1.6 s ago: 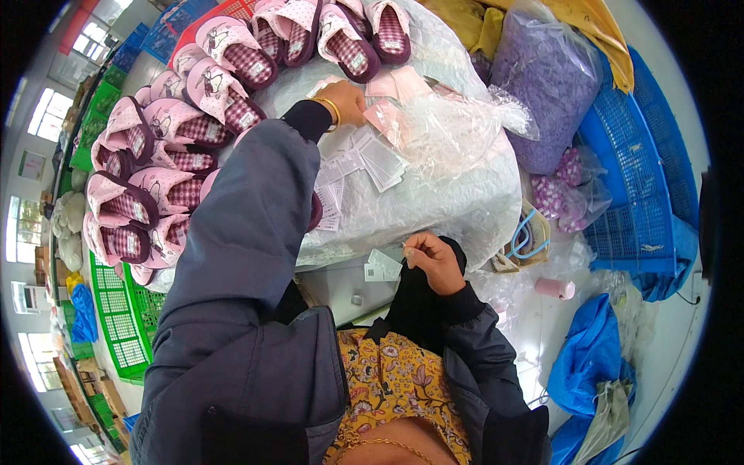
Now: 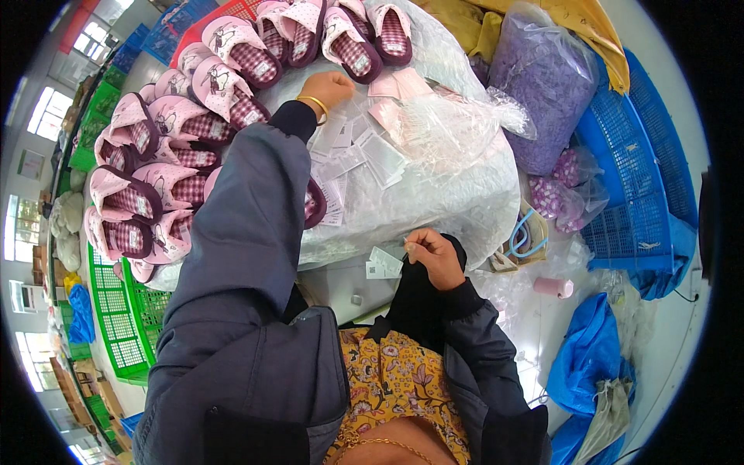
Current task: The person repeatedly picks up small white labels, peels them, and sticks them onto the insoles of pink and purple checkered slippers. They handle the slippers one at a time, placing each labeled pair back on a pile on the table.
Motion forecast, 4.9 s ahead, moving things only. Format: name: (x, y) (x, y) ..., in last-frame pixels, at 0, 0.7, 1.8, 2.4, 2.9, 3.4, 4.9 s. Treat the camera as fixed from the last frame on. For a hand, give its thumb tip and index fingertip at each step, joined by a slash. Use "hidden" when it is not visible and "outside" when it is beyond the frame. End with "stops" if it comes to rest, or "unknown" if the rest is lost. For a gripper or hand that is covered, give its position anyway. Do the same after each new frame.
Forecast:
bunch of paper hang tags on a string: (384, 265) (370, 279) (365, 290) (359, 294) (340, 304) (315, 300) (318, 263)
small white label: (348, 93) (357, 221) (349, 239) (349, 261) (342, 280) hidden hidden
pair of pink checkered slippers: (310, 200) (310, 200) (310, 200) (310, 200) (310, 200) (310, 200) (274, 204)
left hand: (351, 95)/(351, 89) (346, 219)/(367, 208) (339, 239)/(357, 227) (347, 256)/(355, 247) (333, 269)/(331, 264) (276, 221)/(275, 205) (270, 179)/(278, 171)
right hand: (410, 246)/(407, 243) (376, 241)/(378, 236) (365, 256)/(367, 252) (360, 270)/(360, 260) (359, 279)/(366, 264) (321, 257)/(323, 250) (280, 185)/(292, 170)

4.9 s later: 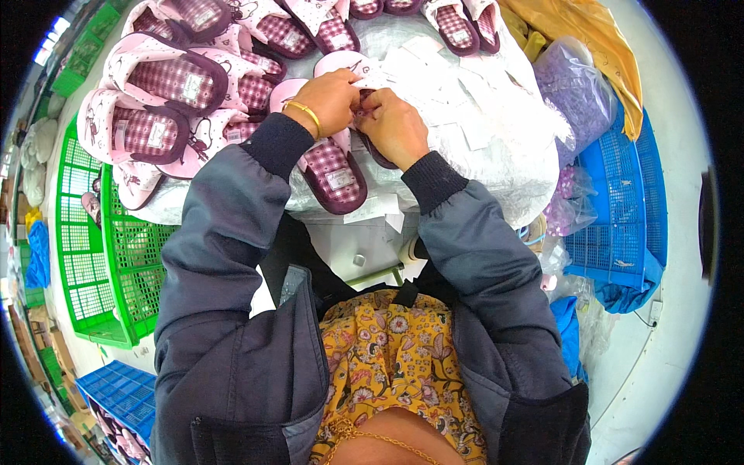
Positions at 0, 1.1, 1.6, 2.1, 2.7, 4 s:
bunch of paper hang tags on a string: (379, 209) (386, 216) (385, 218) (385, 219) (385, 217) (400, 172)
pair of pink checkered slippers: (339, 137) (342, 137) (349, 135) (349, 135) (348, 135) (349, 117)
left hand: (344, 110)/(352, 104) (321, 136)/(335, 128) (324, 137)/(341, 127) (329, 136)/(340, 128) (331, 122)/(338, 115) (354, 86)/(355, 89)
right hand: (358, 118)/(372, 107) (358, 149)/(359, 128) (356, 150)/(360, 133) (353, 148)/(359, 135) (355, 143)/(365, 131) (412, 141)/(408, 125)

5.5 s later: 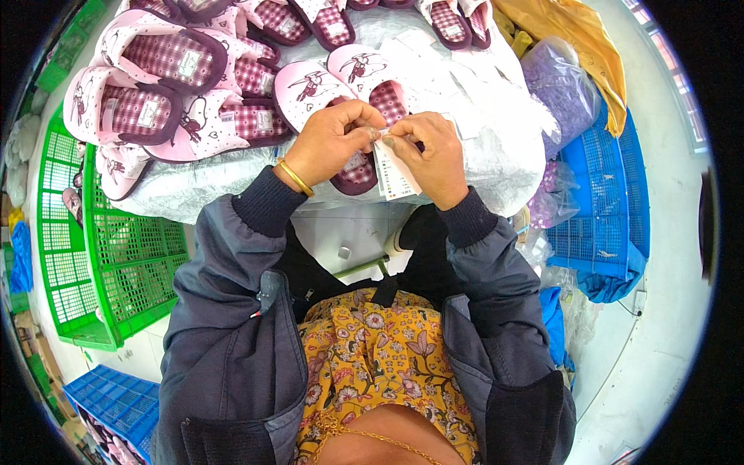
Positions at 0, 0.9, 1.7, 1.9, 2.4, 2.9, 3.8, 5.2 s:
bunch of paper hang tags on a string: (394, 170) (394, 172) (396, 157) (395, 148) (408, 149) (423, 145) hidden hidden
pair of pink checkered slippers: (346, 102) (346, 102) (346, 102) (346, 102) (346, 102) (346, 102) (364, 115) hidden
pair of pink checkered slippers: (327, 21) (327, 21) (327, 21) (327, 21) (327, 21) (327, 21) (327, 21) (358, 53)
left hand: (373, 133)/(381, 127) (376, 137)/(381, 129) (349, 130)/(349, 118) (355, 146)/(355, 136) (384, 173)/(389, 156) (396, 185)/(408, 161) (312, 148)/(307, 145) (344, 137)/(307, 96)
right hand: (390, 141)/(398, 135) (388, 144)/(395, 139) (411, 129)/(414, 126) (417, 125)/(416, 124) (420, 123)/(418, 125) (419, 125)/(420, 126) (408, 88)/(411, 68) (383, 39)/(380, 24)

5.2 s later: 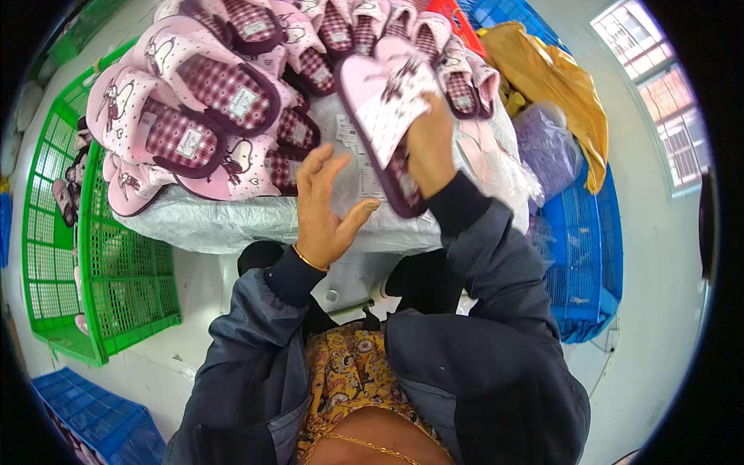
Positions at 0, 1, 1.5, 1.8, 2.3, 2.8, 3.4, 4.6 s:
pair of pink checkered slippers: (389, 119) (386, 164) stops
pink paper tag: hidden (467, 135) (469, 118) (434, 190) (465, 175) (500, 219) (491, 212) (479, 254)
left hand: (376, 202)/(349, 160) (346, 196)/(345, 166) (370, 192)/(370, 167) (420, 186)/(415, 177) (458, 156)/(450, 164) (500, 198)/(494, 199) (492, 194)/(486, 195) (469, 242)/(465, 239)
right hand: (413, 110)/(412, 94) (462, 149)/(472, 137) (460, 131)/(481, 111) (430, 207)/(453, 175) (484, 232)/(488, 224) (464, 242)/(469, 241) (461, 297)/(469, 295) (492, 271)/(493, 260)

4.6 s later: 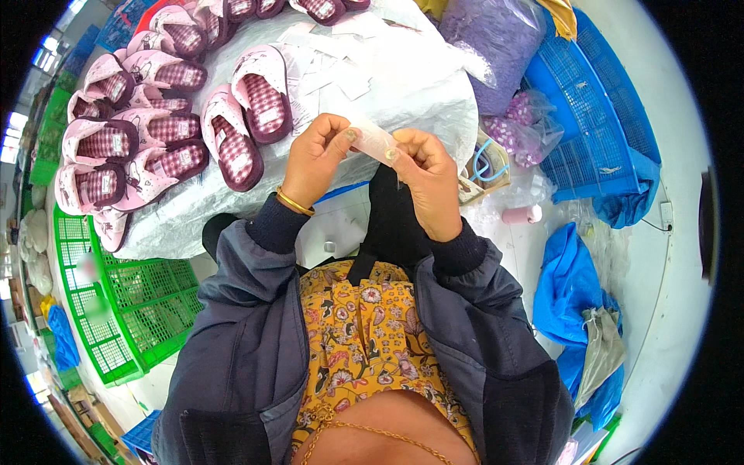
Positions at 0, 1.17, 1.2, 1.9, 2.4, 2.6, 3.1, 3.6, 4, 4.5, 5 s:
pink paper tag: (373, 141) (373, 149) (372, 149) (356, 175) hidden hidden hidden hidden hidden hidden hidden
white barcode tag: hidden hidden hidden hidden hidden (308, 133) (326, 154) (338, 151) (348, 131) (361, 137) (335, 168)
white barcode tag: hidden hidden hidden hidden hidden hidden hidden hidden (323, 133) (319, 113) (315, 117)
left hand: (352, 134)/(352, 132) (355, 160)/(358, 155) (354, 161)/(359, 157) (350, 171)/(346, 166) (313, 138)/(309, 135) (313, 151)/(311, 147) (331, 193)/(321, 183) (313, 145)/(308, 143) (331, 150)/(309, 129) (325, 131)/(305, 114) (334, 166)/(336, 164)
right hand: (392, 152)/(395, 139) (371, 160)/(377, 145) (370, 161)/(375, 146) (358, 175)/(361, 163) (358, 168)/(358, 159) (359, 163)/(359, 159) (346, 152)/(345, 150) (354, 147)/(356, 146) (356, 125)/(359, 122) (378, 131)/(381, 130) (358, 158)/(359, 154)

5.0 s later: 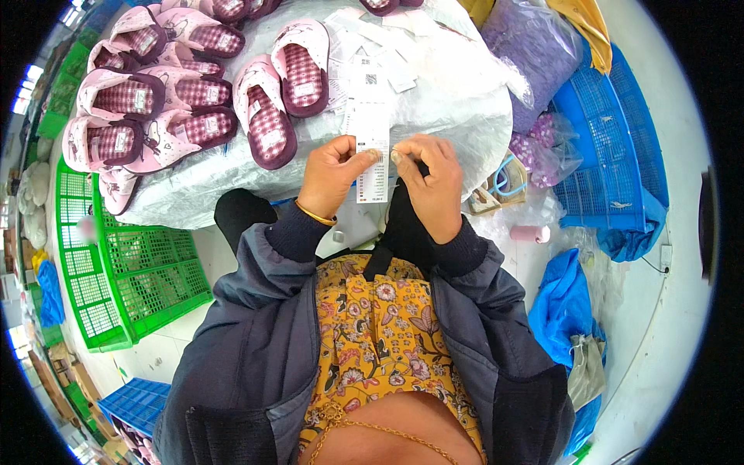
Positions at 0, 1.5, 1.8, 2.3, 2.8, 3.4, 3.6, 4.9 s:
pink paper tag: hidden (397, 201) (401, 198) (394, 216) (394, 206) (393, 203) (388, 203) hidden
white barcode tag: (372, 160) (377, 184) (376, 183) (391, 168) (382, 176) (388, 183) (389, 179) (419, 166)
left hand: (373, 158)/(373, 156) (379, 157)/(385, 160) (375, 156)/(381, 160) (380, 165)/(380, 161) (378, 170)/(382, 174) (386, 171)/(381, 169) (389, 152)/(384, 146) (366, 38)/(357, 42)
right hand: (401, 155)/(403, 151) (403, 165)/(405, 160) (402, 168)/(407, 156) (394, 175)/(401, 159) (393, 181)/(396, 174) (392, 180)/(396, 170) (399, 172)/(403, 160) (414, 171)/(415, 159)

